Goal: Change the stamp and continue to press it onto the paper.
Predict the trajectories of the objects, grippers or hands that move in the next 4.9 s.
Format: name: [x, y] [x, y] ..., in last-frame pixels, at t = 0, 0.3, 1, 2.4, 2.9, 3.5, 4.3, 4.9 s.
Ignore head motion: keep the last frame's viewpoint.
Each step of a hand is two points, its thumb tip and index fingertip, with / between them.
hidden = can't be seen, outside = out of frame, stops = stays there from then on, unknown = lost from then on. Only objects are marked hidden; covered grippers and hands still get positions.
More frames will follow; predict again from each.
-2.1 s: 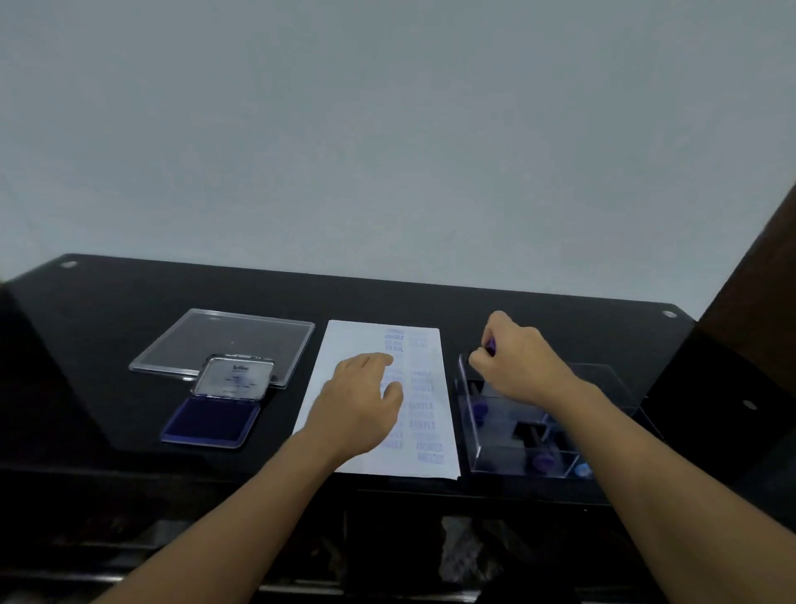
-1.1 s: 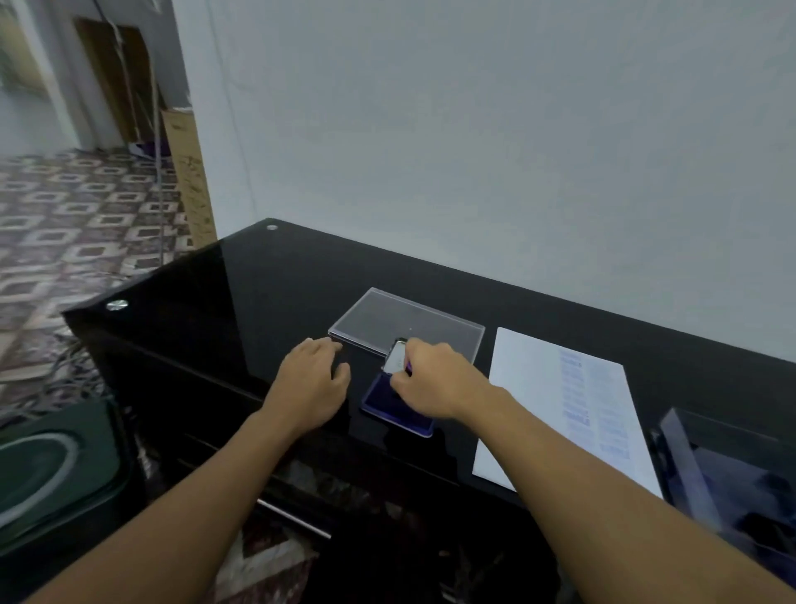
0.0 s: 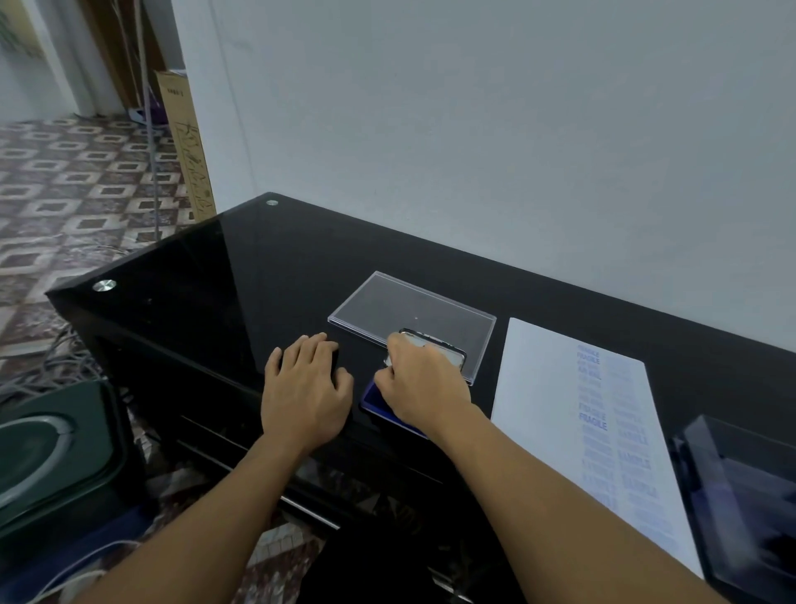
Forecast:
rubber stamp with purple handle: [393, 374] [392, 376] [395, 375] [606, 348] [583, 312] [563, 326] [564, 326] [584, 298]
left hand: [339, 368]/[333, 345] [339, 367]/[333, 345] [338, 368]/[332, 344] [523, 324]/[516, 326] [523, 316]/[512, 317] stops
right hand: [384, 363]/[392, 361] [379, 369]/[390, 362] [387, 376]/[393, 366] [596, 346]/[608, 351] [573, 314]/[581, 321] [565, 323]/[575, 326] [567, 324]/[575, 326] [575, 298]/[586, 305]

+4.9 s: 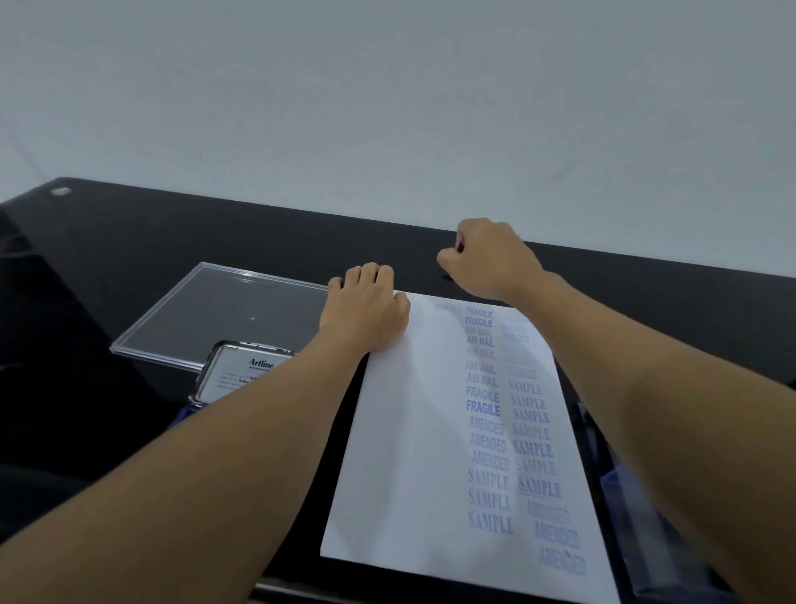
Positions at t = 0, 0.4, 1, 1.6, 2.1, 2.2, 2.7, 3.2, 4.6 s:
rubber stamp with purple handle: [459, 250] [478, 242] [506, 218] [279, 384] [165, 401] [162, 407] [165, 415] [167, 420] [202, 423]
left hand: [393, 290]/[387, 282] [393, 289]/[388, 280] [335, 263]/[334, 263] [130, 398]/[143, 382] [118, 412]/[111, 372] [117, 414]/[111, 373] [117, 412]/[112, 373] [118, 412]/[111, 375] [124, 409]/[116, 371]
right hand: [448, 252]/[464, 258] [465, 243]/[482, 250] [484, 215]/[509, 228] [261, 391]/[287, 400] [139, 402]/[171, 398] [142, 405]/[169, 400] [152, 397]/[170, 399] [161, 404]/[172, 401] [178, 413]/[188, 426]

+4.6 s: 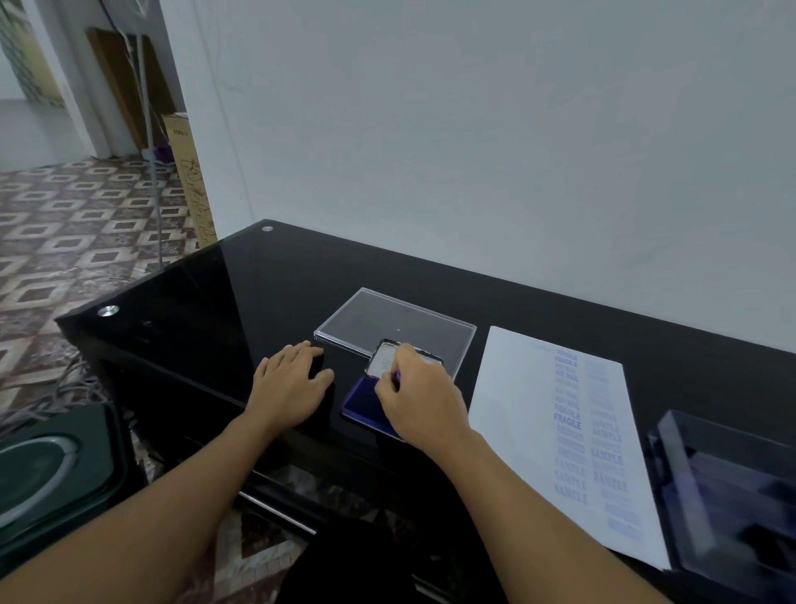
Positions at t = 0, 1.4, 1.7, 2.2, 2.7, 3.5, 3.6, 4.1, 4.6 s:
rubber stamp with purple handle: [397, 377] [558, 330] [547, 330] [539, 338] [538, 339] [538, 337] [539, 337] [578, 310] [582, 315]
left hand: [329, 369]/[320, 347] [495, 327]/[489, 317] [493, 333]/[486, 324] stops
right hand: [383, 369]/[391, 376] [549, 322]/[558, 333] [538, 327]/[548, 334] [543, 333]/[550, 337] [542, 336]/[548, 337] [546, 335]/[550, 334] [544, 336]/[550, 335] [573, 309]/[583, 315] [574, 313]/[584, 320]

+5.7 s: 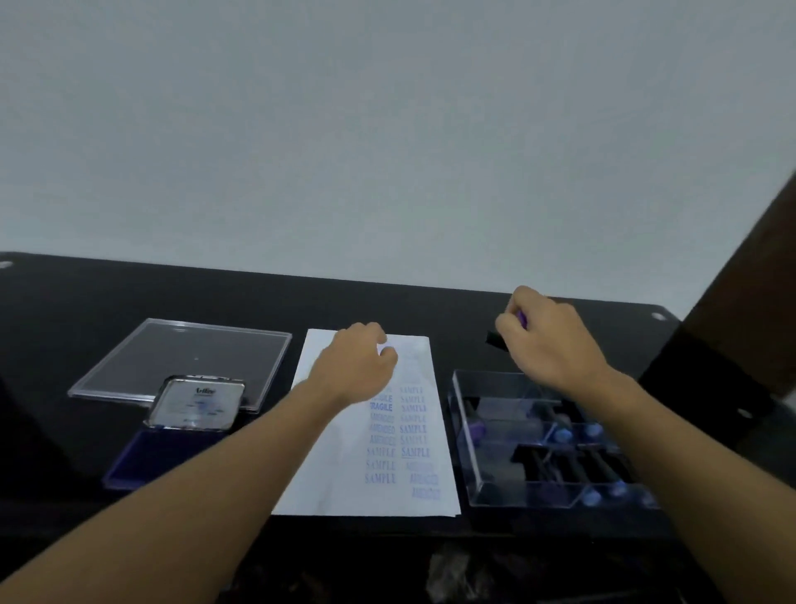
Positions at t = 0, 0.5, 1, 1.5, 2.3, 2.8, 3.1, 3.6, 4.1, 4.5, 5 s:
rubber stamp with purple handle: [515, 326] [515, 449] [517, 468] [519, 488] [519, 488] [519, 488] hidden hidden hidden hidden hidden
rubber stamp with purple handle: [475, 431] [475, 431] [475, 431] [475, 431] [490, 386] [392, 353] [276, 369] [148, 415] [148, 429] stops
left hand: [389, 345]/[385, 337] [454, 419]/[463, 419] [458, 425]/[465, 420] [465, 429]/[467, 432] [453, 427]/[448, 399] [242, 380]/[246, 361] [118, 402]/[121, 384] [73, 432]/[67, 402] [71, 435]/[68, 405] stops
right hand: [501, 315]/[511, 329] [502, 449]/[519, 442] [498, 443]/[510, 436] [490, 398]/[480, 410] [483, 387]/[487, 390] [378, 357]/[390, 353] [254, 380]/[269, 376] [117, 425]/[138, 423] [116, 429]/[137, 421] [123, 429]/[132, 422] [122, 432]/[133, 425]

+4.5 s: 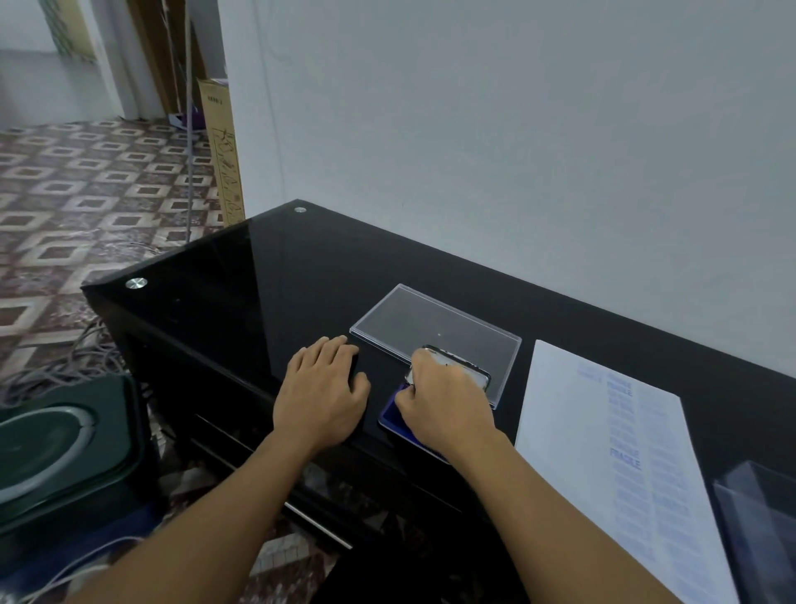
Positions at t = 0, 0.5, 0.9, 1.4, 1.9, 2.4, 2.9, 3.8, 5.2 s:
rubber stamp with purple handle: [413, 390] [415, 391] [416, 388] [485, 407] [627, 437] [624, 367] [603, 360] [594, 365] [632, 340]
left hand: [362, 370]/[355, 345] [362, 372]/[354, 346] [362, 372]/[355, 345] [372, 363]/[367, 350] [527, 367]/[521, 353] [537, 347]/[533, 354] [531, 354]/[529, 348] stops
right hand: [404, 381]/[413, 379] [402, 384]/[411, 381] [406, 382]/[413, 379] [465, 397]/[480, 399] [612, 427]/[633, 442] [610, 359]/[620, 369] [593, 358]/[603, 363] [593, 361]/[605, 363] [621, 336]/[633, 342]

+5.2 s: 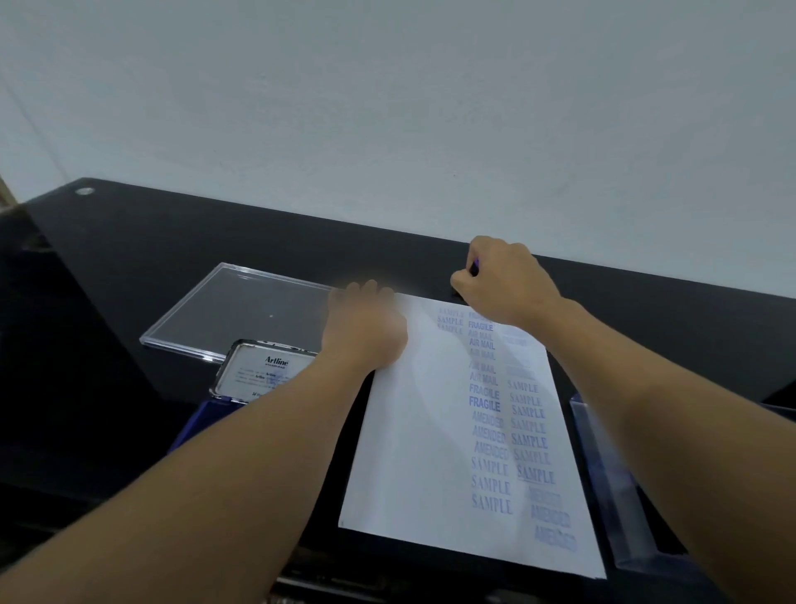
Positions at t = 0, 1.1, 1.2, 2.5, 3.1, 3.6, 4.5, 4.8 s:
rubber stamp with purple handle: [471, 273] [361, 355] [325, 374] [204, 403] [207, 408] [206, 407] [210, 409] [261, 390]
left hand: [386, 311]/[385, 302] [180, 355]/[188, 351] [160, 375]/[166, 364] [134, 408]/[135, 378] [135, 408]/[136, 378] [136, 409]/[137, 379] [136, 407]/[138, 374] [145, 395]/[145, 367]
right hand: [463, 271]/[475, 275] [341, 362]/[362, 369] [305, 382]/[329, 391] [186, 395]/[200, 389] [185, 403]/[198, 385] [189, 401]/[202, 389] [193, 407]/[201, 397] [245, 381]/[260, 388]

